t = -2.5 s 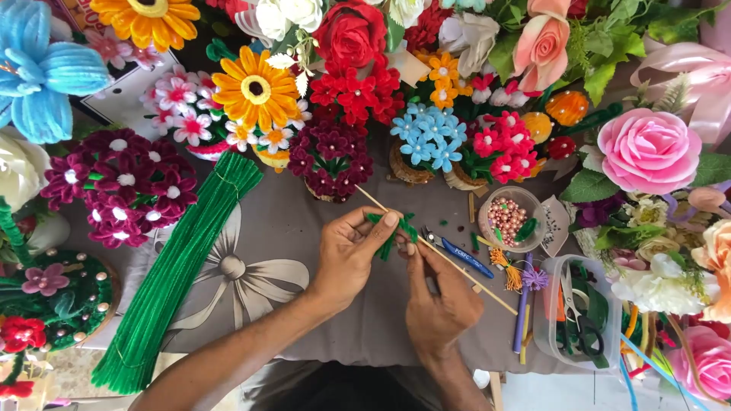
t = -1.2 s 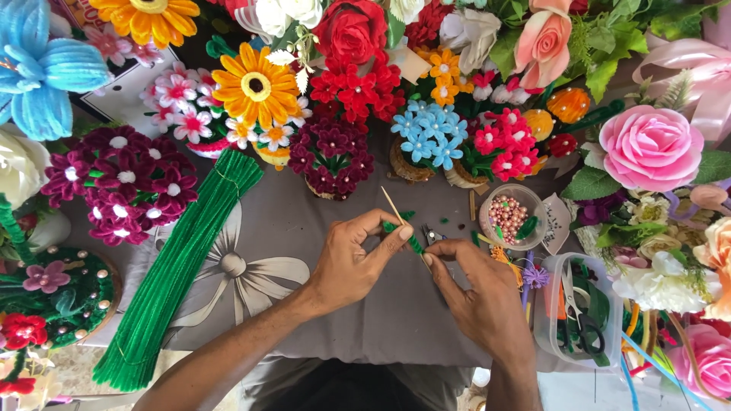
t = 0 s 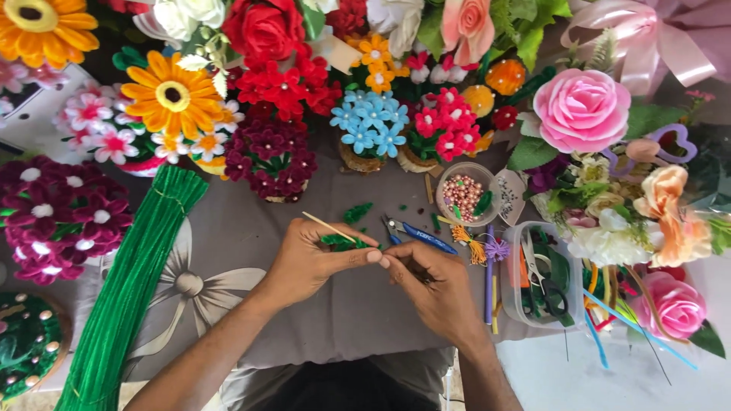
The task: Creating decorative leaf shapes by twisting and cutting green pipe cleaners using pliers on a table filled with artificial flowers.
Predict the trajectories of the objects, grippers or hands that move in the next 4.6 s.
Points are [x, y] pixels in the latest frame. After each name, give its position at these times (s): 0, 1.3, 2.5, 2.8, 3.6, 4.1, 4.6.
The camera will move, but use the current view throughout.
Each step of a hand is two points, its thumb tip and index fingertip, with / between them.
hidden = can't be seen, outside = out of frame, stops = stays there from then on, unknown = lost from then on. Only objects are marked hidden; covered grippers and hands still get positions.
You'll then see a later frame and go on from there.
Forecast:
green pipe cleaner leaf: [345, 241] [342, 237] [356, 232] [363, 225] [358, 217] [356, 222] [367, 214]
thin wooden skewer: [382, 251] [517, 232] [527, 241] stops
left hand: [380, 257]/[381, 247] [375, 251]/[377, 220] [379, 252]/[373, 183] [374, 230]/[376, 220] [366, 218]/[365, 210] [360, 215]/[363, 210] [367, 222]/[363, 205]
right hand: [384, 265]/[382, 262] [519, 247]/[526, 235] [376, 230]/[370, 226] [384, 222]/[377, 217] [377, 217]/[375, 206] [375, 217]/[374, 206] [377, 209]/[376, 196]

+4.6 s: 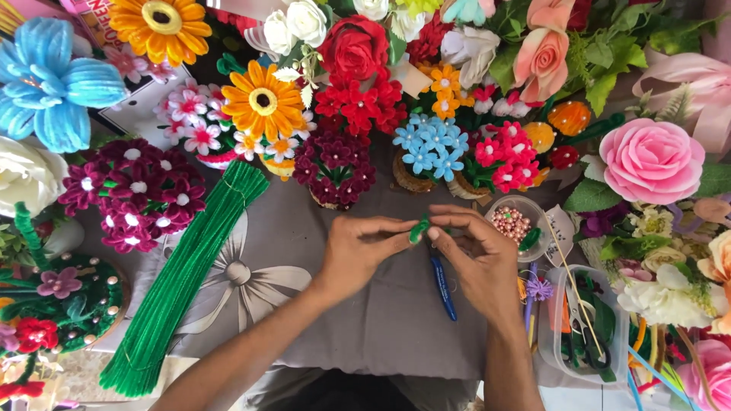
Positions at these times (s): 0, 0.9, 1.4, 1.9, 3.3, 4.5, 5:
green pipe cleaner leaf: [419, 231] [417, 236] [411, 241] [424, 249] [413, 242] [409, 240] [407, 235]
left hand: [418, 238]/[416, 222] [430, 251]/[425, 239] [429, 251]/[426, 240] [423, 248]/[428, 245] [408, 234]/[417, 237] [412, 229]/[411, 234] [411, 228]/[413, 229]
right hand: [430, 228]/[430, 215] [440, 246]/[434, 234] [437, 251]/[431, 238] [438, 250]/[429, 237] [429, 254]/[428, 257] [423, 266]/[421, 268] [422, 262]/[427, 253]

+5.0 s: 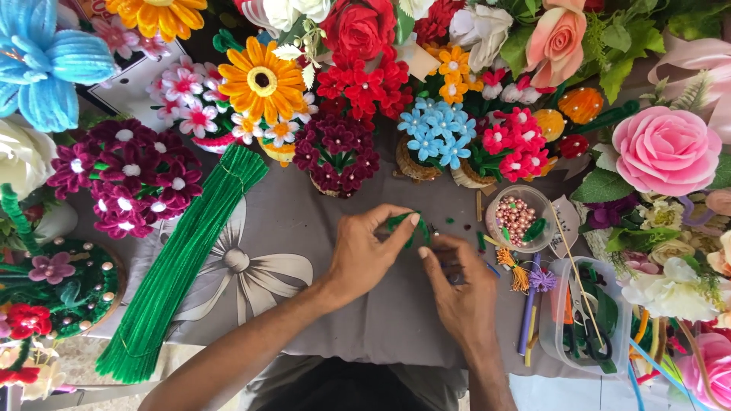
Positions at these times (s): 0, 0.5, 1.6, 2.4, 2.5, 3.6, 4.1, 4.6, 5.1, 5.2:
right hand: [425, 253]/[430, 243] [407, 244]/[410, 239] [438, 230]/[437, 221] [436, 232]/[432, 231] [435, 233]/[432, 232] [427, 238]/[425, 253] [425, 242]/[423, 257] [424, 243]/[422, 256] stops

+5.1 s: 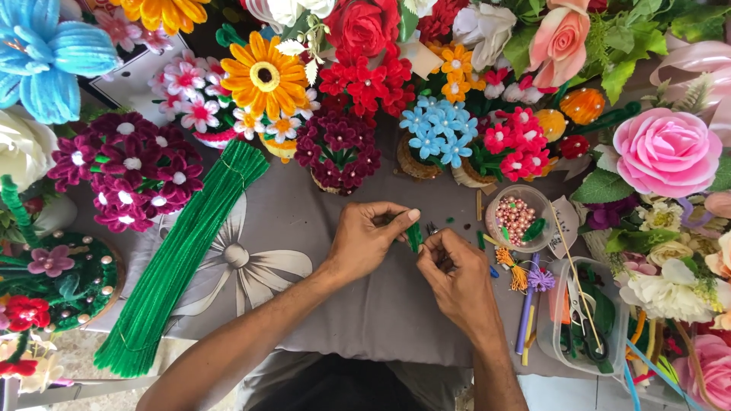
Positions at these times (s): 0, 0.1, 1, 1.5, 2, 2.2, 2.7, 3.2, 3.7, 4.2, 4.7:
green pipe cleaner leaf: [413, 235] [414, 235] [425, 226] stops
left hand: [416, 213]/[418, 215] [415, 214]/[417, 216] [420, 213]/[426, 212] [419, 214]/[420, 211] [423, 211]/[425, 208] [422, 214]/[427, 209] [427, 221]/[428, 213] [427, 230]/[422, 218] [421, 225]/[419, 218] [426, 218]/[423, 210] [421, 217]/[423, 208]
right hand: [423, 247]/[424, 259] [423, 247]/[424, 259] [435, 230]/[435, 226] [429, 226]/[427, 216] [424, 225]/[429, 219] [430, 223]/[432, 217] [436, 226]/[441, 218] [440, 225]/[437, 218] [431, 227]/[431, 220] stops

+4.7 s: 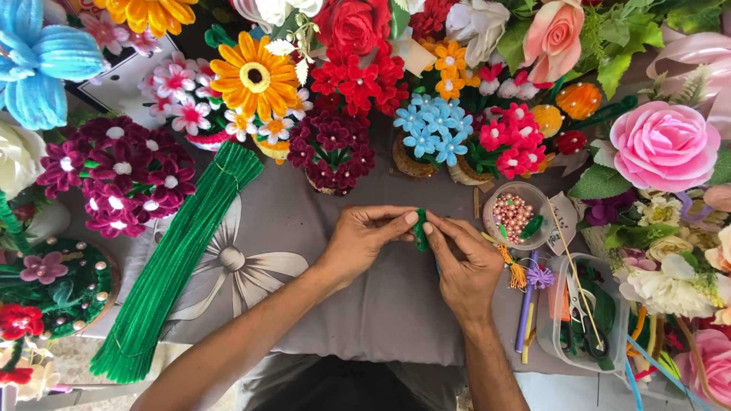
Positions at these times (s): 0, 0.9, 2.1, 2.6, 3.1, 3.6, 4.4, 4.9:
green pipe cleaner leaf: [420, 229] [409, 222] [413, 228] [397, 234] stops
left hand: [417, 216]/[419, 207] [403, 206]/[403, 199] [412, 215]/[417, 217] [412, 242]/[413, 243] [405, 235]/[403, 244] [407, 235]/[405, 245] [405, 212]/[413, 239] [412, 237]/[415, 239]
right hand: [425, 224]/[425, 217] [422, 230]/[418, 218] [427, 236]/[421, 225] [423, 246]/[414, 240] [421, 241]/[414, 231] [417, 238]/[414, 228] [420, 239]/[415, 236] [421, 238]/[416, 235]

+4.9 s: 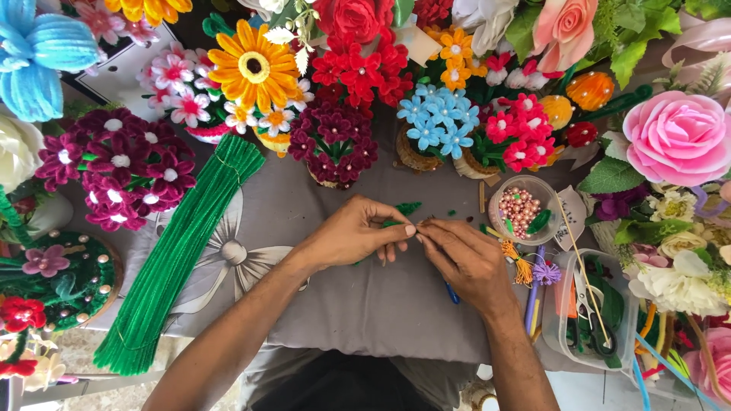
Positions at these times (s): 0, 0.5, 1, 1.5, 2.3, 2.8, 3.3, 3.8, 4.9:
green pipe cleaner leaf: [397, 227] [423, 217] [426, 217] [425, 217] [425, 216] [424, 216] [395, 228] stops
left hand: [415, 231]/[418, 234] [411, 230]/[416, 206] [418, 224]/[421, 203] [418, 222]/[420, 204] [415, 218]/[419, 201] [413, 216]/[418, 203] [407, 232]/[412, 235] [411, 231]/[411, 240] [416, 235]/[416, 244]
right hand: [424, 233]/[418, 230] [445, 225]/[440, 220] [446, 223]/[442, 219] [444, 224]/[439, 219] [443, 224]/[440, 218] [443, 224]/[438, 217] [421, 235]/[415, 232] [424, 235]/[420, 223] [426, 237]/[426, 236]

